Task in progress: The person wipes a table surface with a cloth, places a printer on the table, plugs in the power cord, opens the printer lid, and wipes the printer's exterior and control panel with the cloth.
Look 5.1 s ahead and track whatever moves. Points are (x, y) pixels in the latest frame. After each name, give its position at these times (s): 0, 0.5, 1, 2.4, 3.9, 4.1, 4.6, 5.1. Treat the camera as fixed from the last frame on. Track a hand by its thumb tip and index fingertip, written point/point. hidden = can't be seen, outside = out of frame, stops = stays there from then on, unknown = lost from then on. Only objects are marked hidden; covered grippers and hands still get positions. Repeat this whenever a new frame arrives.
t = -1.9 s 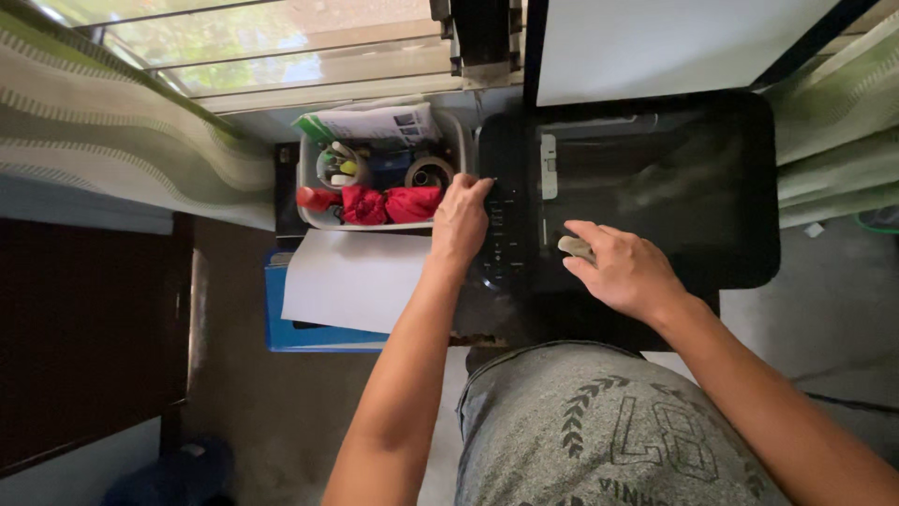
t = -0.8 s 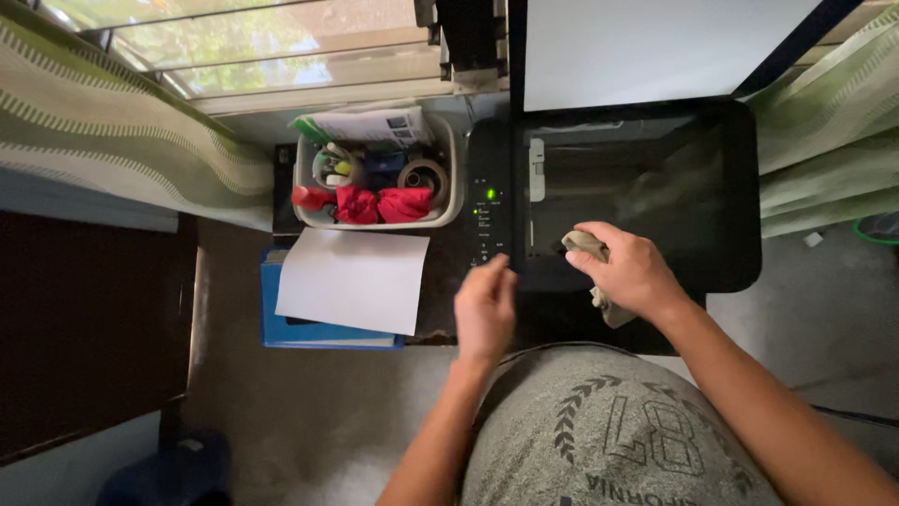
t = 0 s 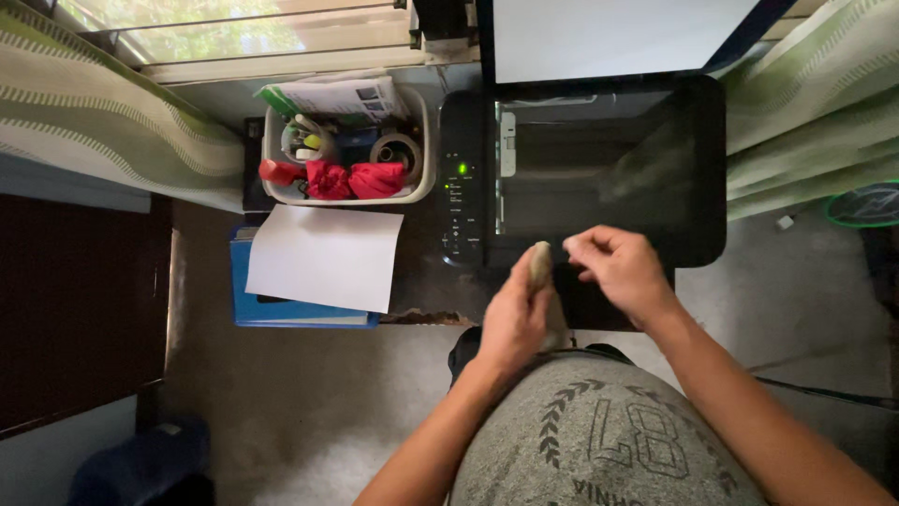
beige cloth: (546, 288) (518, 308) (509, 311) (518, 313) (572, 356) (574, 349) (634, 299) (761, 190)
left hand: (550, 287)/(536, 245) (510, 284)/(507, 282) (496, 277)/(504, 296) (506, 272)/(513, 293) (559, 318)/(565, 337) (563, 317)/(565, 327) (616, 294)/(621, 285) (596, 329)/(596, 332)
right hand: (572, 243)/(565, 252) (601, 232)/(593, 240) (597, 236)/(591, 243) (622, 228)/(614, 238) (674, 275)/(665, 282) (681, 281)/(671, 287) (651, 311)/(647, 290) (766, 207)/(761, 186)

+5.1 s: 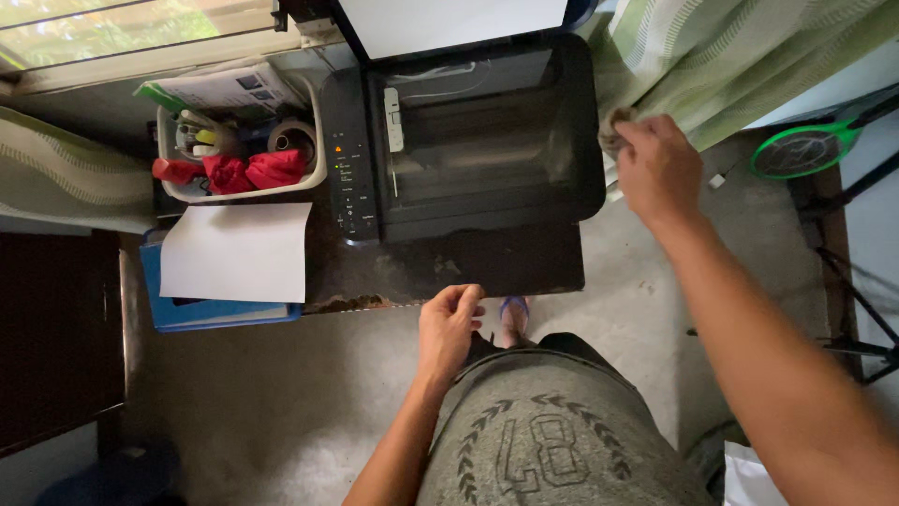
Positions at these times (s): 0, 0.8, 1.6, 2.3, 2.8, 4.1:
beige cloth: (614, 134) (578, 88) (487, 204) (384, 214) (371, 151) (363, 220)
left hand: (476, 286)/(483, 290) (486, 259)/(488, 264) (408, 259)/(415, 264) (345, 252)/(356, 254) (322, 259)/(334, 264) (294, 263)/(309, 266)
right hand: (620, 149)/(614, 129) (602, 118)/(580, 84) (496, 224)/(487, 209) (401, 237)/(389, 220) (381, 166)/(371, 155) (373, 240)/(365, 230)

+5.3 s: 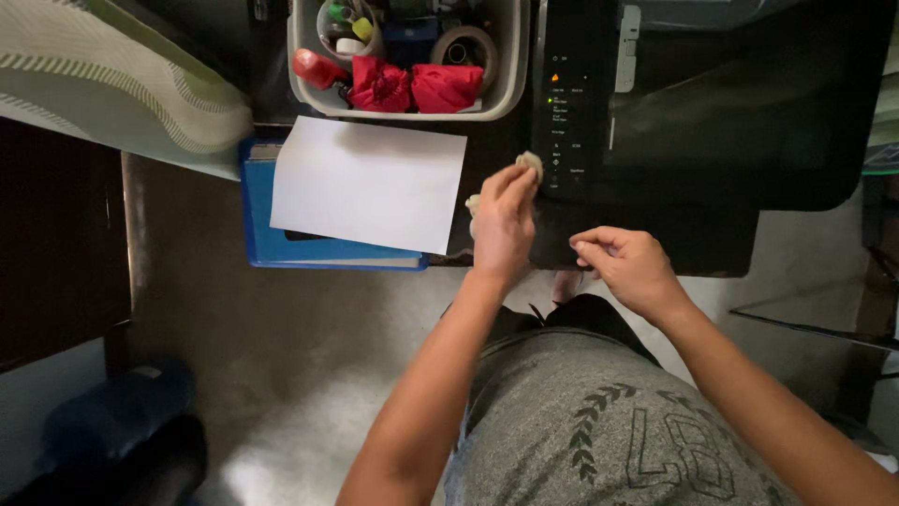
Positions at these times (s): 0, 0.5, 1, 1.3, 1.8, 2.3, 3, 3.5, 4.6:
beige cloth: (523, 170) (524, 182) (516, 173) (516, 175) (524, 163) (519, 196) (529, 190) (524, 164) (531, 124)
left hand: (530, 187)/(531, 169) (529, 194)/(524, 179) (532, 175)/(535, 167) (529, 179)/(535, 171) (530, 169)/(536, 164) (522, 195)/(519, 192) (530, 174)/(526, 169) (534, 174)/(530, 173) (538, 115)/(533, 117)
right hand: (580, 244)/(571, 238) (565, 224)/(564, 190) (567, 221)/(567, 190) (564, 228)/(568, 192) (564, 231)/(569, 193) (566, 227)/(569, 193) (568, 222)/(569, 192) (565, 235)/(569, 190) (570, 248)/(569, 189)

